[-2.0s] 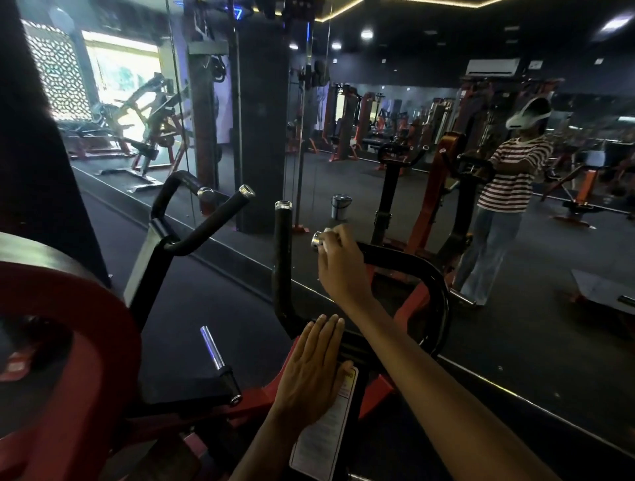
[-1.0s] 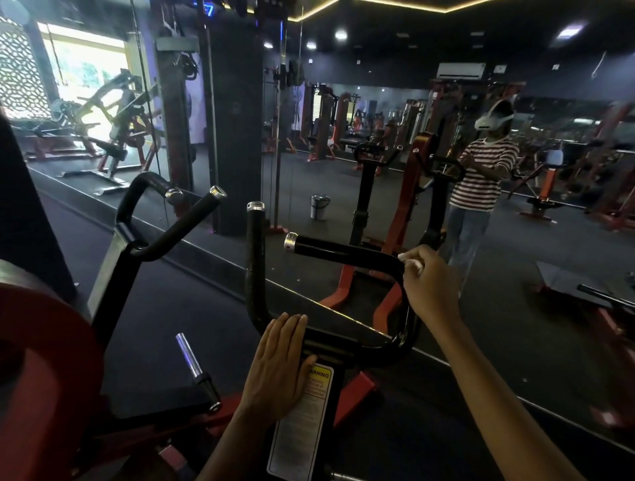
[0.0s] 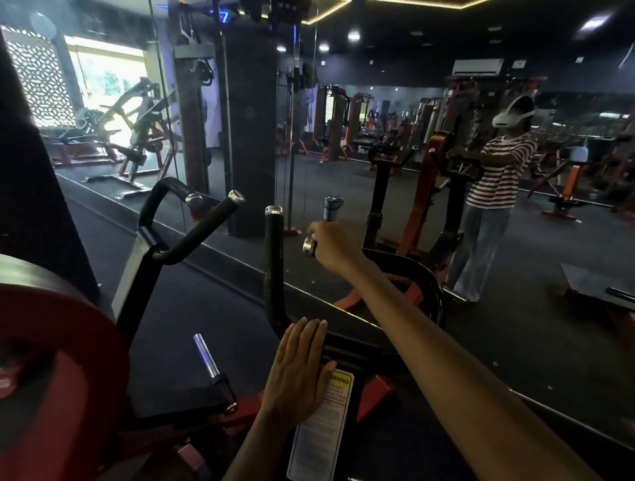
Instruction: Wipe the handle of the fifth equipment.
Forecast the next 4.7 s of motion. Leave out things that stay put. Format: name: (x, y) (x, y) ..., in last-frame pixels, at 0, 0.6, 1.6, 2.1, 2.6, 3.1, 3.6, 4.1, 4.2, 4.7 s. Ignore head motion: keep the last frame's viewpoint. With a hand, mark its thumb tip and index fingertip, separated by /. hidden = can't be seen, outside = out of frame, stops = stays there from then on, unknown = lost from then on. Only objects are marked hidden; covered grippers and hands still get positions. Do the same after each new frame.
small crumpled white wipe: hidden (402, 251) (407, 291) (328, 271) (334, 261) (411, 283) (370, 302) (303, 295) (284, 301) (288, 342)
left hand: (330, 355)/(321, 324) (330, 355)/(321, 323) (332, 354)/(323, 325) (333, 356)/(323, 327) (330, 355)/(319, 326) (332, 354)/(321, 325) (330, 368)/(322, 328) (328, 380)/(317, 340) (330, 381)/(317, 341) (345, 387)/(316, 359)
right hand: (317, 244)/(311, 234) (402, 253)/(386, 253) (409, 286)/(413, 290) (327, 266)/(328, 263) (333, 263)/(335, 278) (410, 288)/(415, 299) (368, 299)/(366, 289) (301, 294)/(297, 294) (288, 297)/(286, 297) (289, 336)/(284, 340)

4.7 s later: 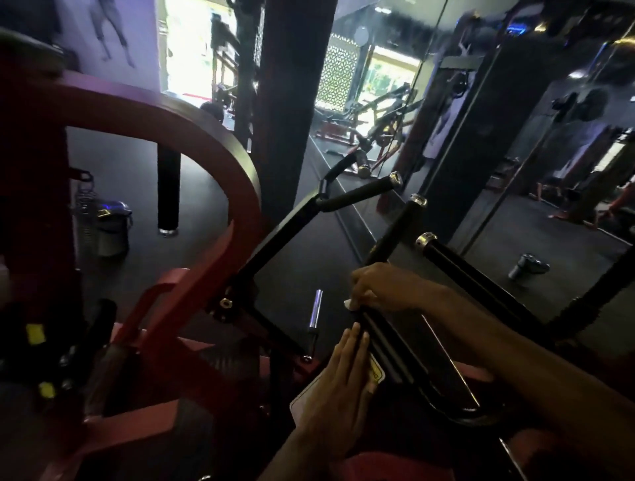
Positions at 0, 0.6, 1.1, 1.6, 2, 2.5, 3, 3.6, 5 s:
small crumpled white wipe: (350, 303) (351, 270) hidden hidden hidden hidden hidden hidden hidden
left hand: (371, 377)/(362, 333) (373, 372)/(358, 328) (371, 362)/(353, 323) (374, 363)/(352, 330) (375, 365)/(352, 330) (375, 363)/(353, 328) (379, 363)/(358, 326) (378, 366)/(357, 327) (380, 368)/(363, 326)
right hand: (353, 297)/(349, 300) (352, 269)/(350, 265) (355, 270)/(351, 271) (352, 282)/(356, 279) (395, 219)/(384, 208) (388, 219)/(378, 212) (340, 324)/(338, 318) (374, 221)/(368, 217) (354, 276)/(348, 269)

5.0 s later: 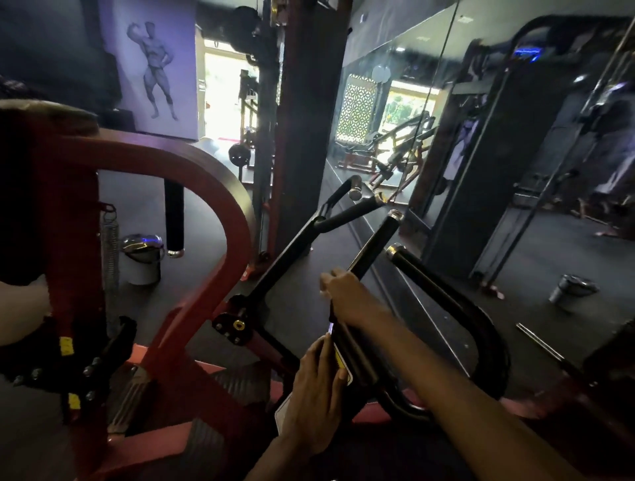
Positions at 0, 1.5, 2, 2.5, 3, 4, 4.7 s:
small crumpled white wipe: hidden (389, 238) (388, 243) (386, 247) (353, 302) (392, 236) (350, 301)
left hand: (343, 367)/(333, 329) (358, 230)/(370, 206) unknown
right hand: (332, 285)/(328, 279) (384, 241)/(391, 245) unknown

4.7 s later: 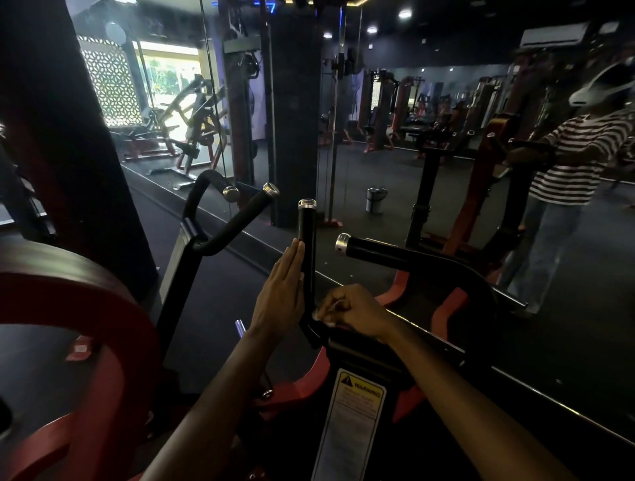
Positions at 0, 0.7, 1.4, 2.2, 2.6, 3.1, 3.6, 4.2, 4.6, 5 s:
small crumpled white wipe: (323, 317) (283, 332) outside outside outside outside outside outside outside (14, 418)
left hand: (303, 275)/(297, 242) (212, 361)/(191, 316) outside outside outside outside outside outside outside outside
right hand: (324, 318)/(319, 315) (265, 329)/(267, 323) outside outside outside outside outside outside outside (4, 428)/(5, 408)

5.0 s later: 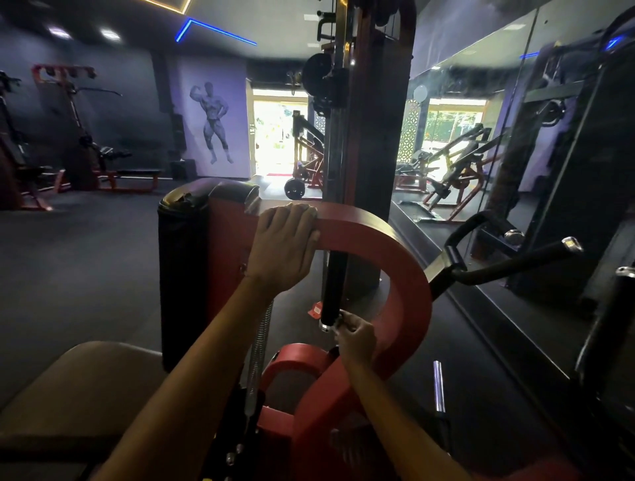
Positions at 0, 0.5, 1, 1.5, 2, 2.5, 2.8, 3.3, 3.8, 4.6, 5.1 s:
small crumpled white wipe: (339, 321) (347, 290) (344, 285) (326, 254) (324, 268) (319, 318) (319, 290) (322, 260) (358, 270) (179, 457) hidden
left hand: (314, 230)/(307, 213) (314, 229)/(307, 213) (313, 230)/(309, 209) (301, 227)/(296, 207) (296, 230)/(291, 210) (293, 233)/(287, 205) (292, 232)/(287, 203) (292, 234)/(287, 204) (293, 235)/(288, 206) outside unknown
right hand: (335, 323)/(337, 313) (347, 283)/(346, 276) (347, 282)/(349, 275) (334, 261)/(333, 267) (338, 310)/(330, 280) (336, 354)/(326, 339) (329, 327)/(327, 308) (336, 277)/(329, 266) (357, 273)/(355, 264) (169, 440)/(181, 439) unknown

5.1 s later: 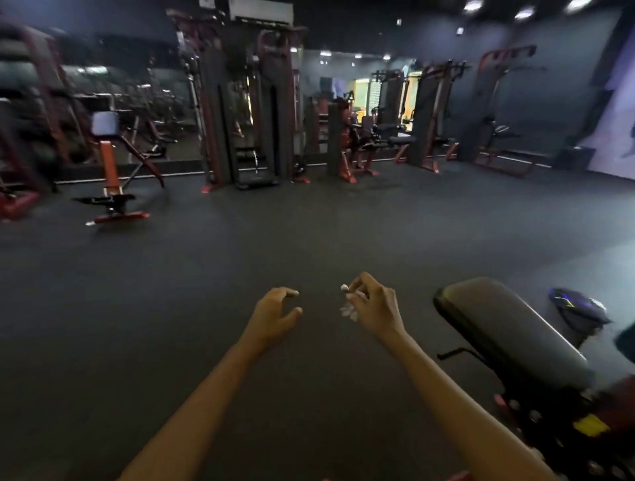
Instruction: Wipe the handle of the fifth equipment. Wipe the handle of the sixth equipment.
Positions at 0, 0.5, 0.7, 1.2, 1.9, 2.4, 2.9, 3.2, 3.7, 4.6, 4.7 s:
small crumpled white wipe: (349, 304) (294, 246) (310, 227) (372, 191) (525, 202) (628, 215) outside outside outside outside outside
left hand: (292, 305)/(289, 290) (264, 248)/(264, 239) (285, 226)/(286, 219) (351, 184)/(354, 179) (492, 191)/(498, 191) (606, 202)/(616, 200) outside outside outside outside outside
right hand: (344, 290)/(346, 290) (300, 241)/(298, 240) (314, 222)/(313, 221) (378, 184)/(379, 183) (531, 196)/(533, 196) outside outside outside outside outside outside

